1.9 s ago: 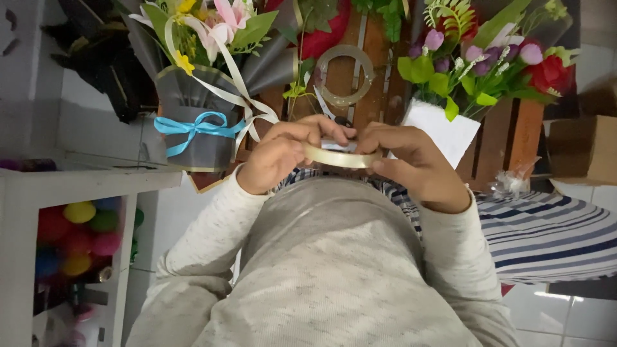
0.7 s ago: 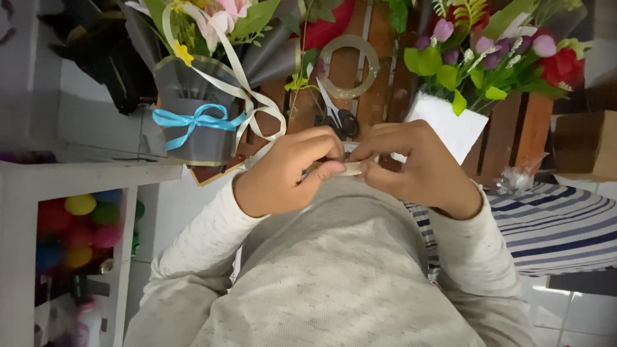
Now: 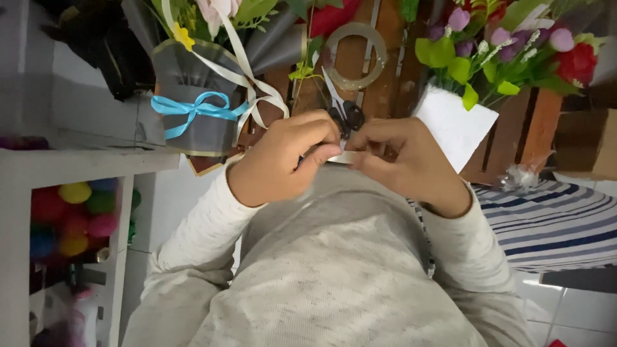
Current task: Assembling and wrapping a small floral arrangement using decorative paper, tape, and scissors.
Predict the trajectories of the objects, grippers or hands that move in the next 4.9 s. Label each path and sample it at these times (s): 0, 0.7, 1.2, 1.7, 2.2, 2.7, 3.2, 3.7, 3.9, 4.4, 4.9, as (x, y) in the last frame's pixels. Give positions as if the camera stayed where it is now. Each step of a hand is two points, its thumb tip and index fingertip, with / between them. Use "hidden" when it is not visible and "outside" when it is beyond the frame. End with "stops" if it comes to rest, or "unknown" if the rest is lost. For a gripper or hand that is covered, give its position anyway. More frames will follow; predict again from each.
roll of clear yellowish tape: (345, 157) (337, 151) (335, 150) (325, 150) (288, 173) (273, 189) (273, 176) (273, 172) (274, 167) (276, 177) (278, 177)
black-handled scissors: (340, 106) (340, 106) (340, 106) (340, 106) (340, 106) (340, 106) (340, 106) (340, 106) (340, 106) (340, 106) (345, 90)
left hand: (341, 144)/(325, 161) (331, 134)/(317, 155) (328, 127)/(315, 151) (314, 110)/(301, 146) (288, 117)/(284, 146) (279, 137)/(287, 155) (272, 159)/(269, 147) (284, 174)/(274, 154) (276, 160)/(278, 154) (274, 173)/(281, 167) (276, 173)/(285, 170)
right hand: (358, 156)/(356, 166) (353, 155)/(344, 161) (357, 147)/(341, 156) (356, 148)/(333, 144) (307, 147)/(308, 154) (285, 162)/(289, 167) (298, 158)/(299, 162) (303, 148)/(306, 146) (306, 135)/(308, 136) (311, 127)/(317, 125) (345, 110)/(353, 99)

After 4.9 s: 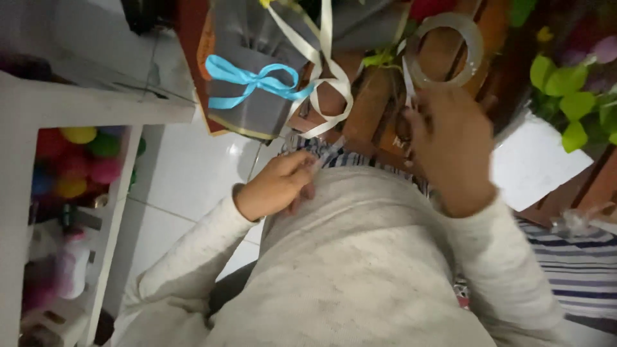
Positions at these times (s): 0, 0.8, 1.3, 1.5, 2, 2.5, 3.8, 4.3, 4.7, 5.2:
roll of clear yellowish tape: (307, 172) (294, 182) (290, 182) (288, 182) (301, 150) (348, 101) (323, 100) stops
black-handled scissors: (411, 94) (368, 190) (348, 185) (350, 184) (419, 110) (421, 94) stops
flower arrangement in white foam block with paper backing: (564, 111) (564, 111) (564, 111) (564, 111) (564, 111) (564, 111) (564, 111) (552, 100) (563, 95) (540, 85)
left hand: (309, 169)/(316, 166) (297, 174)/(308, 165) (299, 173)/(308, 164) (297, 174)/(306, 166) (304, 159)/(313, 143) (369, 116)/(389, 77) (520, 142)/(488, 76) (526, 162)/(488, 90) (491, 154)/(499, 118) (439, 133)/(462, 127)
right hand: (401, 116)/(414, 106) (378, 205)/(369, 188) (351, 196)/(351, 187) (351, 196)/(347, 185) (418, 133)/(425, 110) (352, 134)/(359, 126) outside (513, 181)/(531, 187) (529, 168)/(548, 201) (521, 176)/(522, 175)

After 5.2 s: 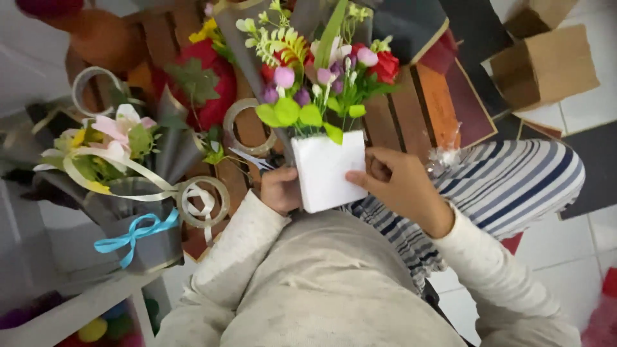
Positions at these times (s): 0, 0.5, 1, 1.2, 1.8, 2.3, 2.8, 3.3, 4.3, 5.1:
flower arrangement in white foam block with paper backing: (323, 106) (303, 105) (296, 74) (296, 66) (315, 54) (316, 58) (315, 63) (303, 68) (321, 101) (323, 102)
left hand: (293, 174)/(314, 154) (289, 177)/(313, 153) (273, 176)/(292, 154) (271, 172)/(291, 149) (268, 171)/(287, 147) (267, 171)/(285, 146) (264, 163)/(283, 137) (281, 167)/(303, 132) (123, 20)/outside unknown
right hand: (349, 174)/(363, 166) (328, 187)/(347, 164) (397, 184)/(342, 150) (385, 181)/(308, 163) (349, 155)/(269, 148) (335, 167)/(259, 156) (326, 155)/(277, 135) (363, 150)/(372, 112) (342, 167)/(370, 108) (340, 163)/(375, 102)

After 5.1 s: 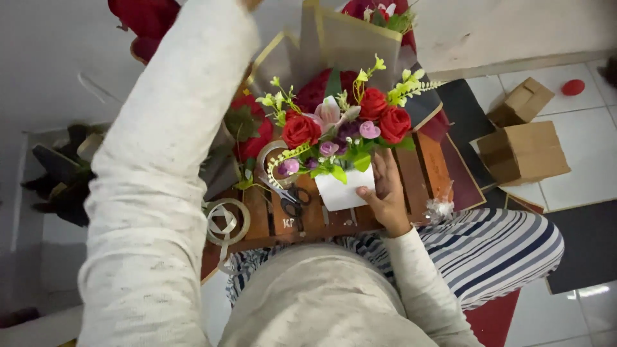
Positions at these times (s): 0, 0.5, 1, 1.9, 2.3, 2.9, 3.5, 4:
flower arrangement in white foam block with paper backing: (341, 140) (343, 135) (354, 131) (357, 122) (363, 118) (361, 116) (359, 121) (352, 128)
right hand: (351, 190)/(384, 144) (353, 188)/(384, 147) (361, 183)/(400, 137) (362, 176)/(396, 140) (371, 174)/(391, 147) (372, 171)/(388, 154) (368, 177)/(386, 164) (358, 186)/(397, 157)

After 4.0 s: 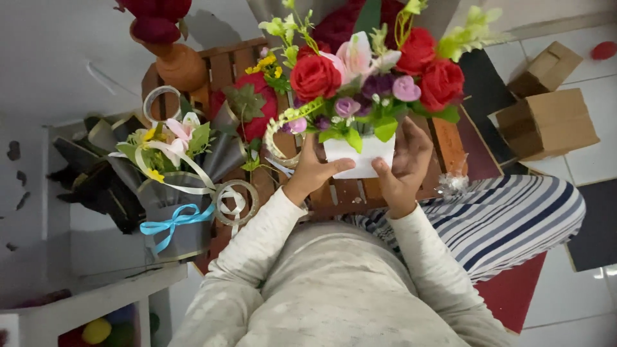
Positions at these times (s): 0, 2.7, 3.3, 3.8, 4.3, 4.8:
flower arrangement in white foam block with paper backing: (362, 101) (362, 123) (368, 116) (410, 93) (391, 85) (380, 85)
right hand: (369, 160)/(409, 128) (362, 177)/(373, 144) (365, 175)/(378, 139) (385, 159)/(409, 130) (378, 151)/(396, 121) (371, 148)/(393, 112)

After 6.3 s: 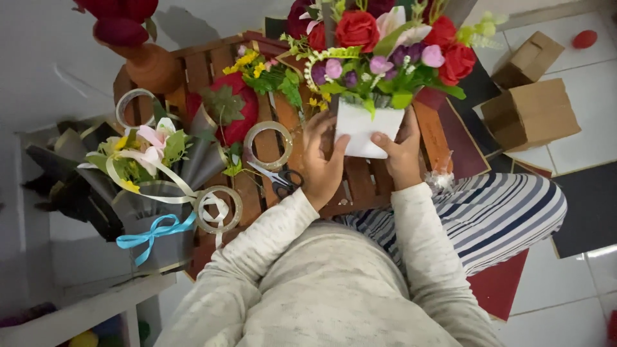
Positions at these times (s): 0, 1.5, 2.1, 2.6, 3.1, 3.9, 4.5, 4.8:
black-handled scissors: (279, 179) (279, 179) (279, 179) (279, 179) (279, 179) (268, 193) (263, 182) hidden
flower arrangement in white foam block with paper backing: (381, 77) (371, 81) (356, 50) (355, 54) (357, 62) (372, 92) (367, 59) outside
left hand: (349, 134)/(336, 115) (347, 139)/(331, 110) (343, 123)/(317, 85) (341, 120)/(321, 86) (328, 116)/(306, 94) (289, 185)/(293, 168) (324, 138)/(303, 103) (338, 72)/(315, 46)
right hand: (371, 136)/(397, 97) (365, 140)/(391, 99) (355, 114)/(379, 74) (354, 107)/(375, 80) (352, 113)/(393, 84) (375, 138)/(405, 123) (368, 107)/(389, 88) (376, 31)/(391, 25)

